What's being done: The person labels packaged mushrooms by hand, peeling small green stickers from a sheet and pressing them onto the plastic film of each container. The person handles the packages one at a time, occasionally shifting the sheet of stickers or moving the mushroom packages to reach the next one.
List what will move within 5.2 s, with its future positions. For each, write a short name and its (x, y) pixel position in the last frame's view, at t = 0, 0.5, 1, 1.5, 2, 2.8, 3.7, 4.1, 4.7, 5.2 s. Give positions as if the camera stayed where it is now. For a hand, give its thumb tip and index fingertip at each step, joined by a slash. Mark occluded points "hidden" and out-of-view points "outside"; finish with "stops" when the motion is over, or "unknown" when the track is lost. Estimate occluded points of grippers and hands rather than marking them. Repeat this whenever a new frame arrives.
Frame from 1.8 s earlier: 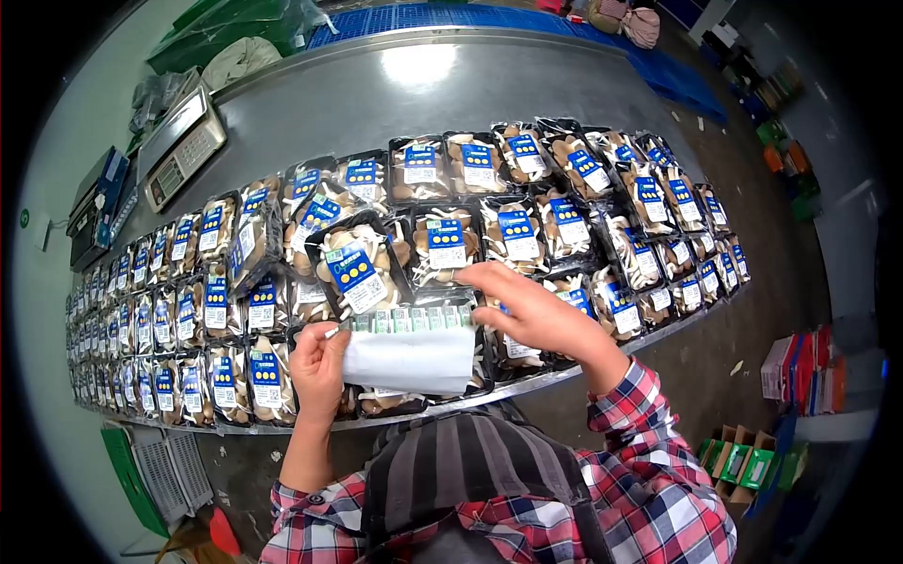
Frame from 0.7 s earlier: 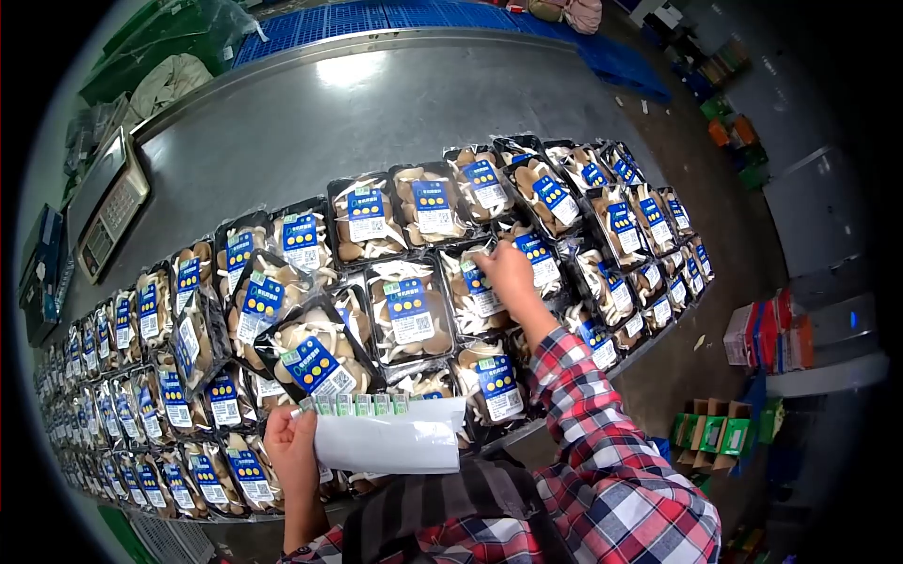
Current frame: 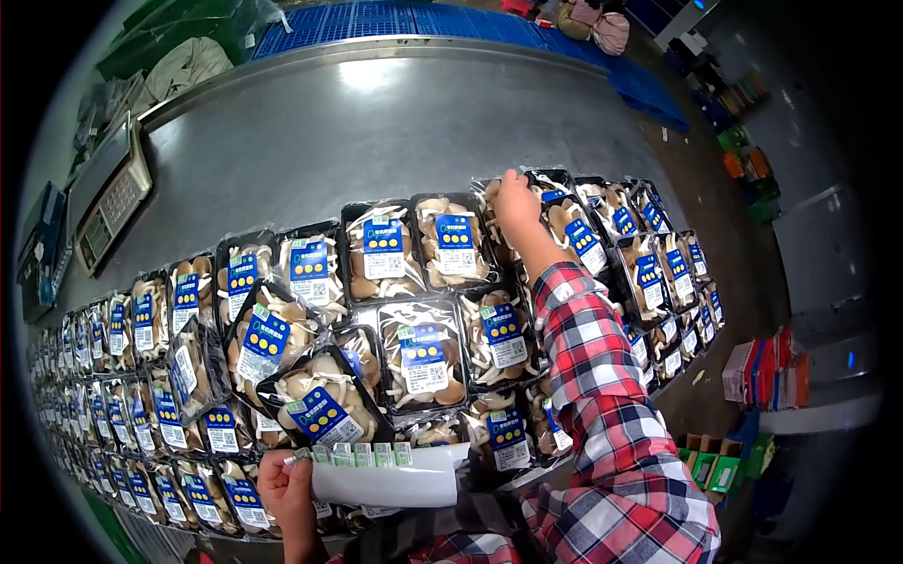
white sheet of green stickers: (384, 475) (383, 471) (395, 484) (382, 511) (380, 492) (408, 494) (461, 512) (527, 478) (578, 451) (580, 446)
black mushroom tray with blue label: (578, 237) (578, 237) (576, 233) (416, 298) stops
left hand: (301, 460)/(295, 464) (302, 454)/(293, 454) (313, 469)/(304, 465) (313, 491)/(304, 485) (303, 480)/(299, 477) (328, 479)/(323, 477) (419, 484)/(414, 477) (478, 459)/(472, 456) (530, 450)/(523, 454) (533, 445)/(527, 449)
right hand: (500, 196)/(511, 180) (452, 213)/(457, 198) (562, 261)/(574, 254) (407, 495)/(386, 466) (417, 345)/(429, 344) (563, 288)/(570, 274) (475, 493)/(473, 470) (615, 373)/(614, 370) (673, 248)/(679, 242) (674, 253)/(686, 239)

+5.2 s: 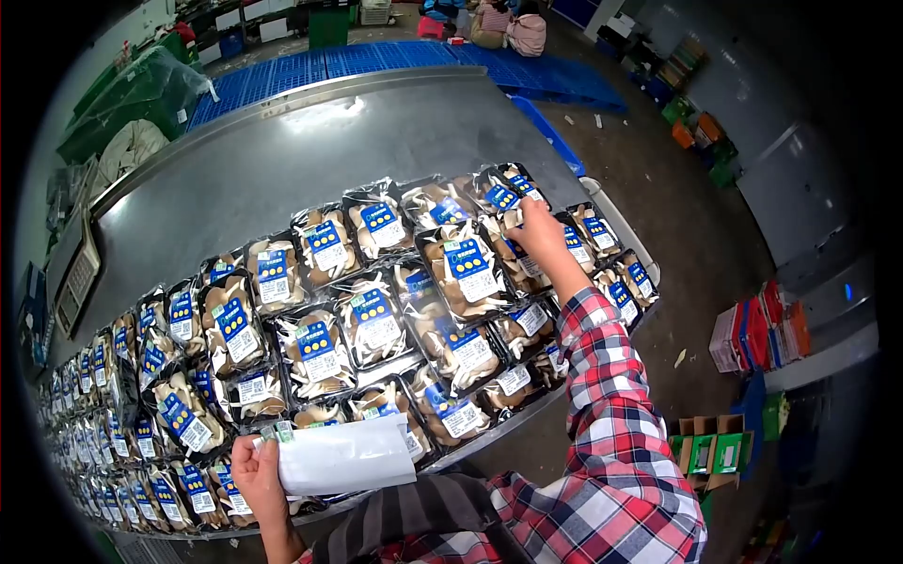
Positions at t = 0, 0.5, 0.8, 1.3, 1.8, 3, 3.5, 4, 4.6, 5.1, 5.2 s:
white sheet of green stickers: (343, 455) (342, 461) (377, 461) (336, 486) (289, 497) (321, 472) (276, 485) (280, 492) (284, 493) (330, 471) (347, 476)
black mushroom tray with blue label: (519, 251) (548, 233) (451, 279) (463, 259) (233, 277) (192, 329) stops
black mushroom tray with blue label: (463, 350) (463, 350) (463, 350) (463, 350) (463, 350) (463, 350) (443, 334) (286, 387) stops
left hand: (268, 440)/(266, 443) (269, 443)/(265, 443) (306, 434)/(298, 422) (270, 456)/(273, 448) (236, 473)/(238, 471) (243, 442)/(254, 453) (188, 456)/(200, 461) (195, 462)/(206, 466) (199, 463)/(209, 468) (260, 450)/(269, 449) (273, 459)/(281, 456)
right hand: (512, 230)/(526, 210) (577, 223)/(578, 230) (479, 255)/(492, 262) (502, 274)/(501, 276) (285, 313)/(283, 286) (453, 323)/(460, 319) (411, 359)/(439, 345) (395, 358)/(407, 349) (442, 372)/(447, 356) (402, 432)/(396, 428) (412, 441)/(402, 435)

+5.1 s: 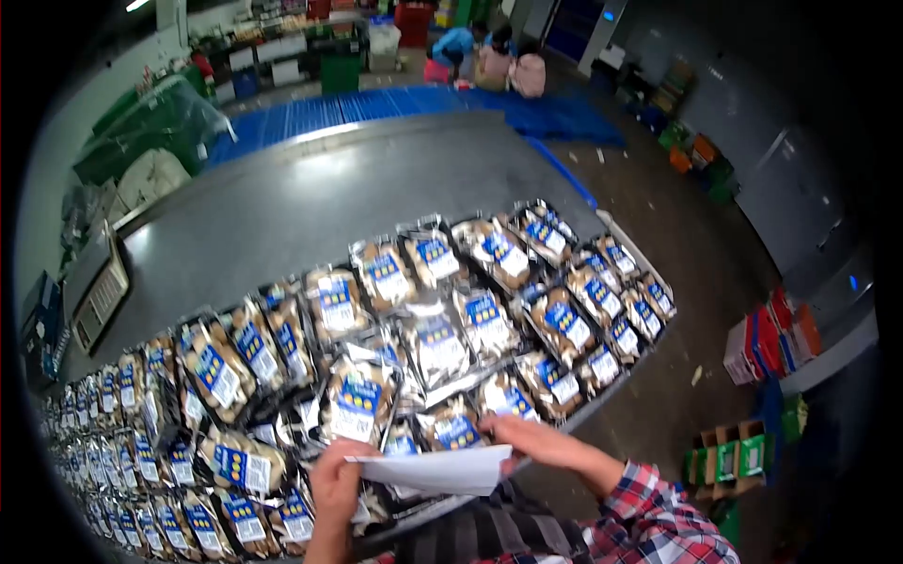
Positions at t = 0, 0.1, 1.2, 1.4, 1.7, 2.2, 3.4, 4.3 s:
white sheet of green stickers: (430, 470) (447, 473) (539, 395) (517, 398) (508, 426) (502, 442) (448, 399) (457, 405)
black mushroom tray with blue label: (495, 251) (495, 251) (495, 251) (495, 251) (495, 251) (495, 251) (495, 251) (447, 265)
left hand: (358, 456)/(369, 454) (378, 461)/(388, 456) (489, 449)/(455, 422) (466, 451)/(453, 435) (439, 459)/(440, 462) (433, 450)/(426, 452) (379, 399)/(376, 402) (389, 405)/(388, 408)
right hand: (498, 423)/(482, 428) (504, 434)/(486, 435) (585, 357)/(571, 331) (568, 359)/(557, 343) (552, 371)/(550, 368) (531, 383)/(513, 372) (436, 229)/(442, 223) (446, 246)/(456, 249)

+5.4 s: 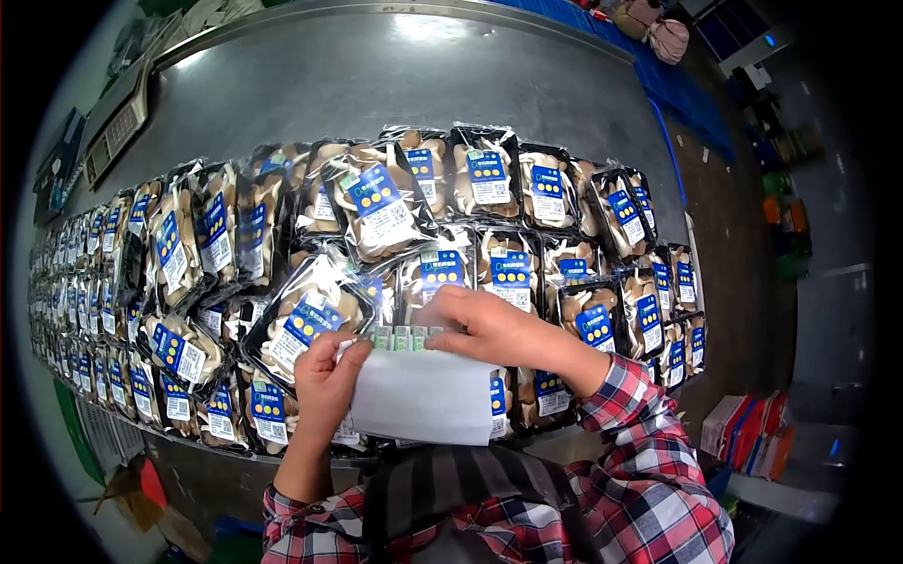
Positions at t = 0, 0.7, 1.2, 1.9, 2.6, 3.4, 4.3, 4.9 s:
white sheet of green stickers: (422, 391) (433, 374) (436, 376) (437, 382) (439, 370) (488, 380) (493, 358) (506, 373)
black mushroom tray with blue label: (622, 213) (622, 213) (622, 213) (581, 191) (447, 163) stops
left hand: (364, 348)/(360, 344) (365, 331)/(362, 333) (367, 329)/(364, 332) (363, 340)/(361, 345) (371, 326)/(366, 331) (428, 336)/(427, 358) (428, 305)/(432, 323) (438, 326)/(445, 339)
right hand: (436, 345)/(432, 325) (541, 169)/(550, 174) (625, 170)/(629, 165) (590, 176)/(596, 178) (594, 171)/(591, 162) (465, 338)/(464, 308) (630, 186)/(638, 190) (607, 300)/(614, 289)

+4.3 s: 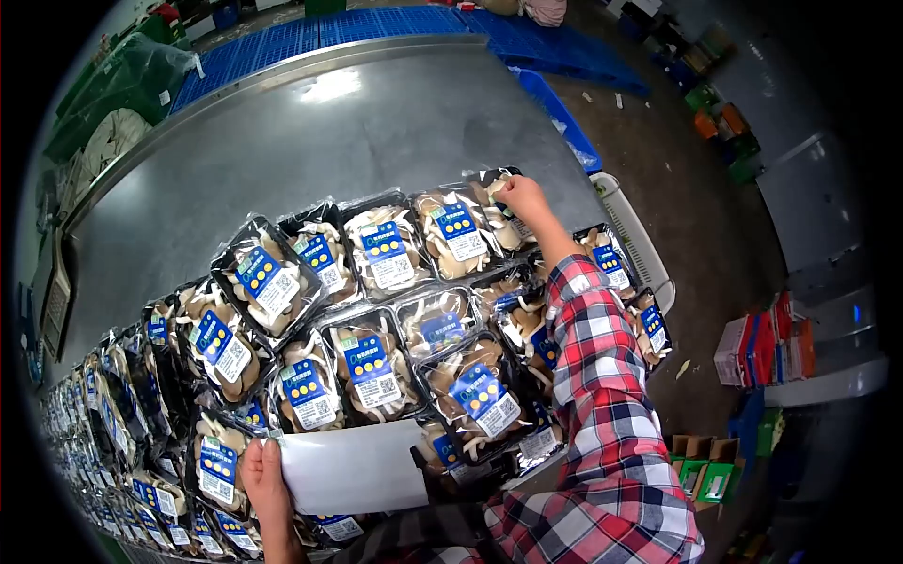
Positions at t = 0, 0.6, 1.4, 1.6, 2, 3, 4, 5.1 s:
white sheet of green stickers: (351, 468) (361, 484) (348, 532) (345, 543) (367, 558) (359, 544) outside (298, 552)
black mushroom tray with blue label: (480, 396) (480, 396) (475, 393) (465, 327) (355, 216) stops
black mushroom tray with blue label: (540, 345) (540, 345) (540, 345) (540, 345) (540, 345) (550, 339) (203, 344) (203, 344)
left hand: (268, 441)/(279, 454) (274, 461)/(288, 469) (278, 510)/(289, 517) (276, 522)/(289, 526) (294, 530)/(312, 532) (275, 526)/(292, 537) outside/(275, 554) outside/(325, 560)
right hand: (496, 193)/(509, 192) (477, 362)/(481, 345) (507, 434)/(525, 439) (503, 394)/(513, 405) (324, 533)/(308, 512) (571, 326)/(591, 322) (370, 548)/(364, 522) outside

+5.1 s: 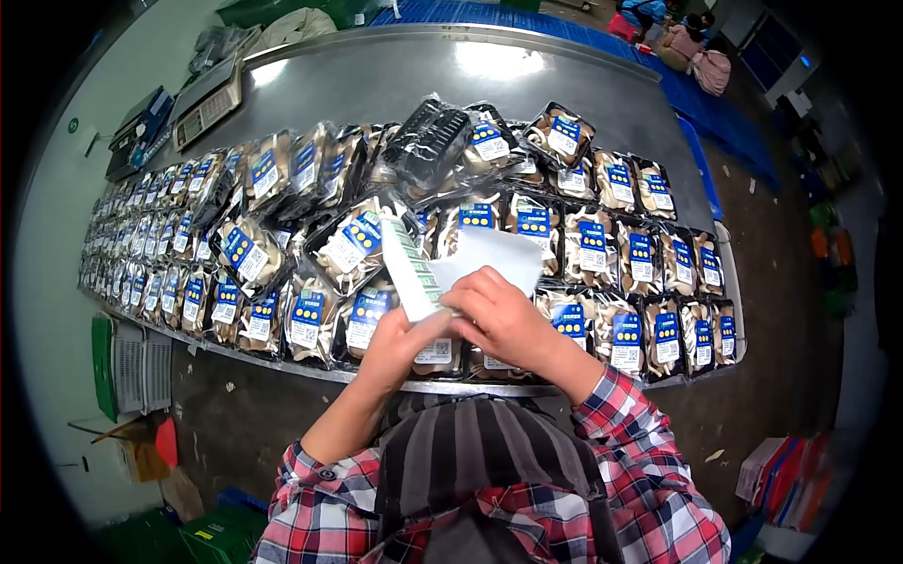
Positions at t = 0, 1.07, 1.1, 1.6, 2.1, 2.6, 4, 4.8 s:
white sheet of green stickers: (451, 271) (473, 293) (464, 291) (476, 304) (473, 268) (518, 272) (570, 291) (593, 290)
left hand: (438, 312)/(453, 309) (439, 296)/(450, 302) (438, 298)/(448, 304) (429, 330)/(438, 325) (461, 289)/(471, 294) (481, 285)/(490, 294) (541, 305)/(550, 318) (586, 310)/(584, 332)
right hand: (455, 326)/(450, 301) (518, 309)/(515, 281) (532, 289)/(534, 259) (583, 230)/(591, 221) (498, 317)/(497, 284) (541, 331)/(548, 320) (567, 332)/(578, 318) (597, 334)/(612, 319)

